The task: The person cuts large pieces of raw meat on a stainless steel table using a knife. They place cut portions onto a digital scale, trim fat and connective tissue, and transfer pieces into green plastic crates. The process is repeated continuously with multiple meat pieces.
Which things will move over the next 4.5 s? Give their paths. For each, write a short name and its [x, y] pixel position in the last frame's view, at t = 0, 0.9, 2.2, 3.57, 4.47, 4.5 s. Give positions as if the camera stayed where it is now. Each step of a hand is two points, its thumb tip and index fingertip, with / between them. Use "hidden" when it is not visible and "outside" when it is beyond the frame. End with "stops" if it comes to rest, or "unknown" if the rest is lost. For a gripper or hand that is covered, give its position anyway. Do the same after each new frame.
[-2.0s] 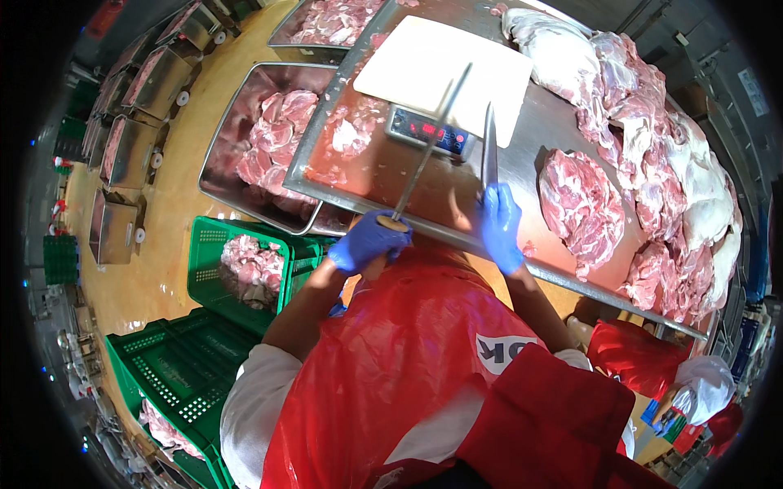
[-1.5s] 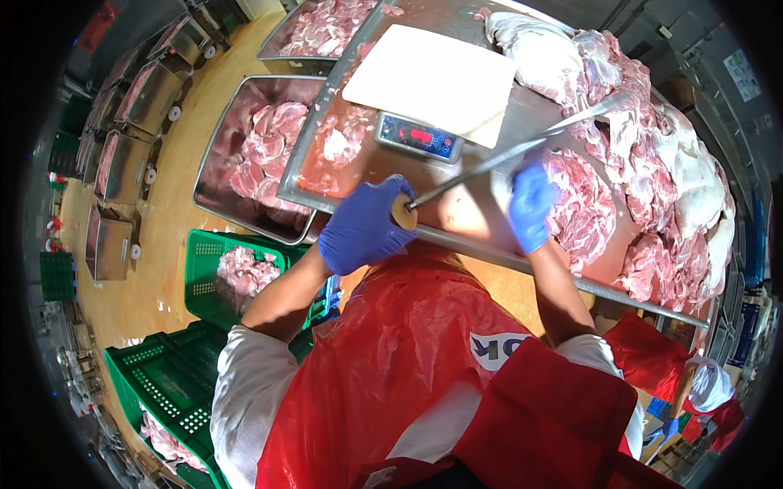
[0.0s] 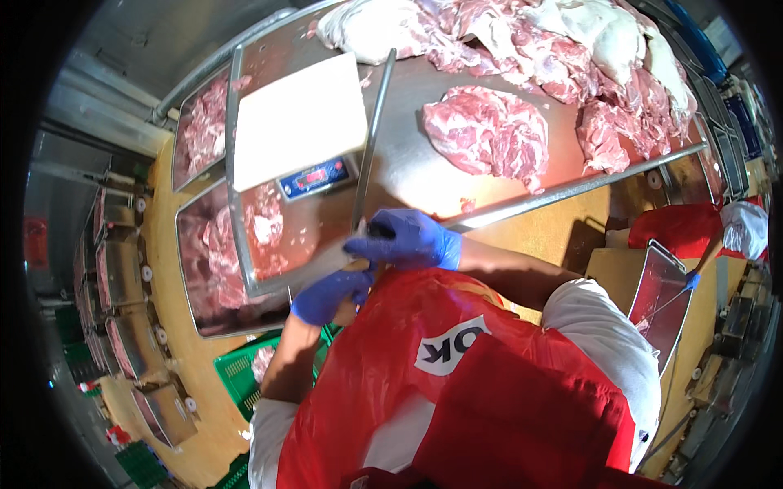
honing steel with wooden handle: [368, 165] [409, 136] [361, 147] [292, 141] [272, 238] [261, 238]
black-handled butcher knife: [343, 251] [429, 183] [486, 110] [417, 159] [404, 134] [395, 119]
left hand: [365, 271]/[367, 262] [293, 211]/[288, 199] [340, 256]/[337, 245] [331, 245]/[323, 232] [310, 250]/[304, 246] [305, 251]/[299, 247]
right hand: [391, 192]/[384, 180] [438, 178]/[439, 180] [465, 128]/[467, 108] [430, 179]/[422, 162] [404, 142]/[401, 131] [399, 129]/[396, 123]

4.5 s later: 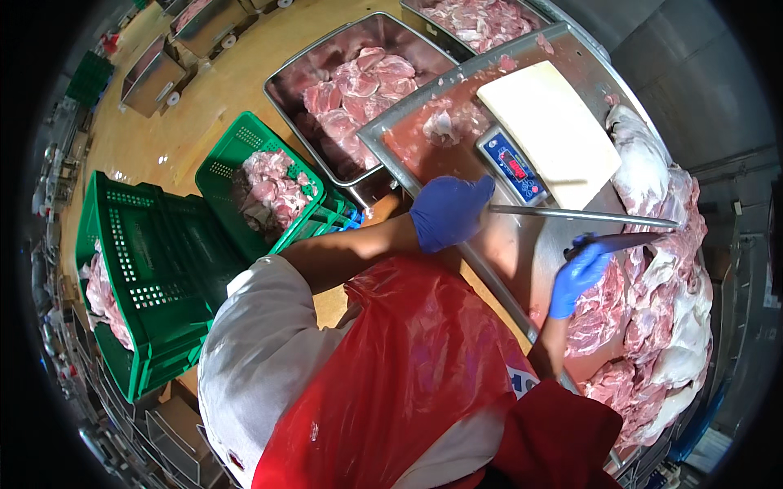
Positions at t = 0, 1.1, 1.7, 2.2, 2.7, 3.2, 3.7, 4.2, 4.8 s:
honing steel with wooden handle: [563, 213] [375, 158] [351, 153] stops
black-handled butcher knife: [609, 243] [612, 358] [615, 312] [604, 336] [583, 344] [570, 348] [590, 307] [599, 298] [562, 310]
large boneless piece of raw meat: [593, 306] [593, 306] [593, 298] [594, 291] [575, 297] [565, 294] [566, 288] [562, 289] [563, 280]
left hand: [480, 207]/[480, 198] [378, 160]/[357, 138] [570, 278]/[572, 259] [592, 255]/[580, 258] [590, 283]/[579, 277] [573, 276]/[566, 274] [572, 271]/[567, 270] [575, 278]/[564, 272] [572, 271]/[560, 257]
right hand: [606, 252]/[603, 242] [600, 361]/[592, 359] [615, 313]/[605, 317] [597, 337]/[586, 335] [578, 345]/[566, 347] [566, 351]/[553, 350] [587, 308]/[583, 310] [595, 291]/[593, 299] [562, 307]/[562, 309]

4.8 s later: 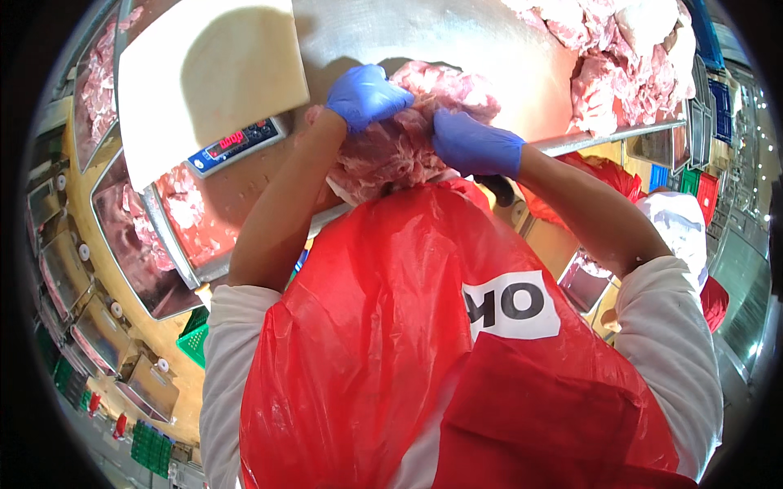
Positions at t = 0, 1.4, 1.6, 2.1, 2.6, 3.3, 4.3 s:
black-handled butcher knife: [450, 144] [463, 160] [447, 134] [453, 114] [426, 62] [415, 63] [402, 54]
large boneless piece of raw meat: [406, 132] [414, 123] [419, 116] [432, 65] [409, 36] [391, 29] [386, 29]
left hand: [408, 98]/[383, 97] [370, 92]/[363, 94] [374, 78]/[368, 82] [421, 122]/[410, 79] [413, 83]/[401, 35] [398, 95]/[386, 49] [383, 106]/[374, 57]
right hand: [446, 145]/[452, 139] [469, 170]/[467, 162] [459, 154]/[459, 145] [465, 133]/[466, 129] [437, 89]/[439, 85] [424, 87]/[429, 80] [409, 76]/[416, 68]

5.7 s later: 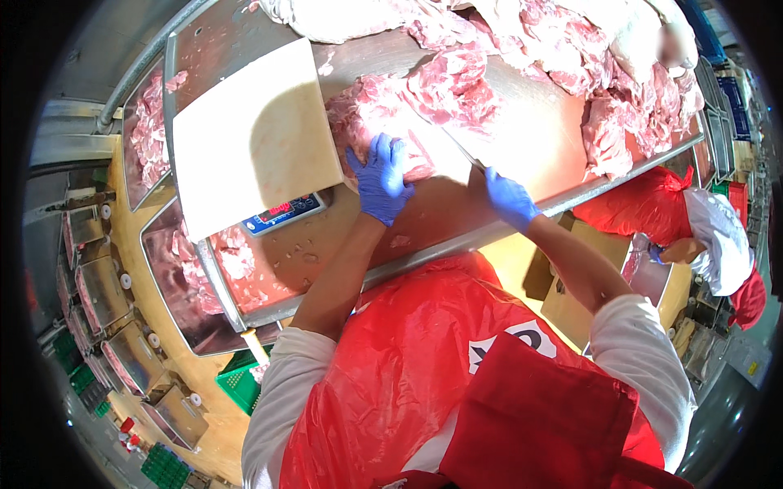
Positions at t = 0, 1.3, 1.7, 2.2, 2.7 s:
black-handled butcher knife: [472, 160] [541, 159] [361, 77] [295, 71] [206, 167]
large boneless piece of raw meat: [377, 122] [372, 150] stops
smaller chunk of raw meat: [454, 89] [490, 161] [279, 130] [228, 142] [224, 135]
left hand: [413, 180]/[399, 141] [495, 159]/[474, 106] [252, 138]/[252, 84] [205, 175]/[194, 158] [221, 194]/[213, 188]
right hand: [484, 183]/[490, 175] [546, 168]/[532, 163] [365, 73]/[350, 73] [286, 74]/[292, 82] [224, 184]/[229, 175]

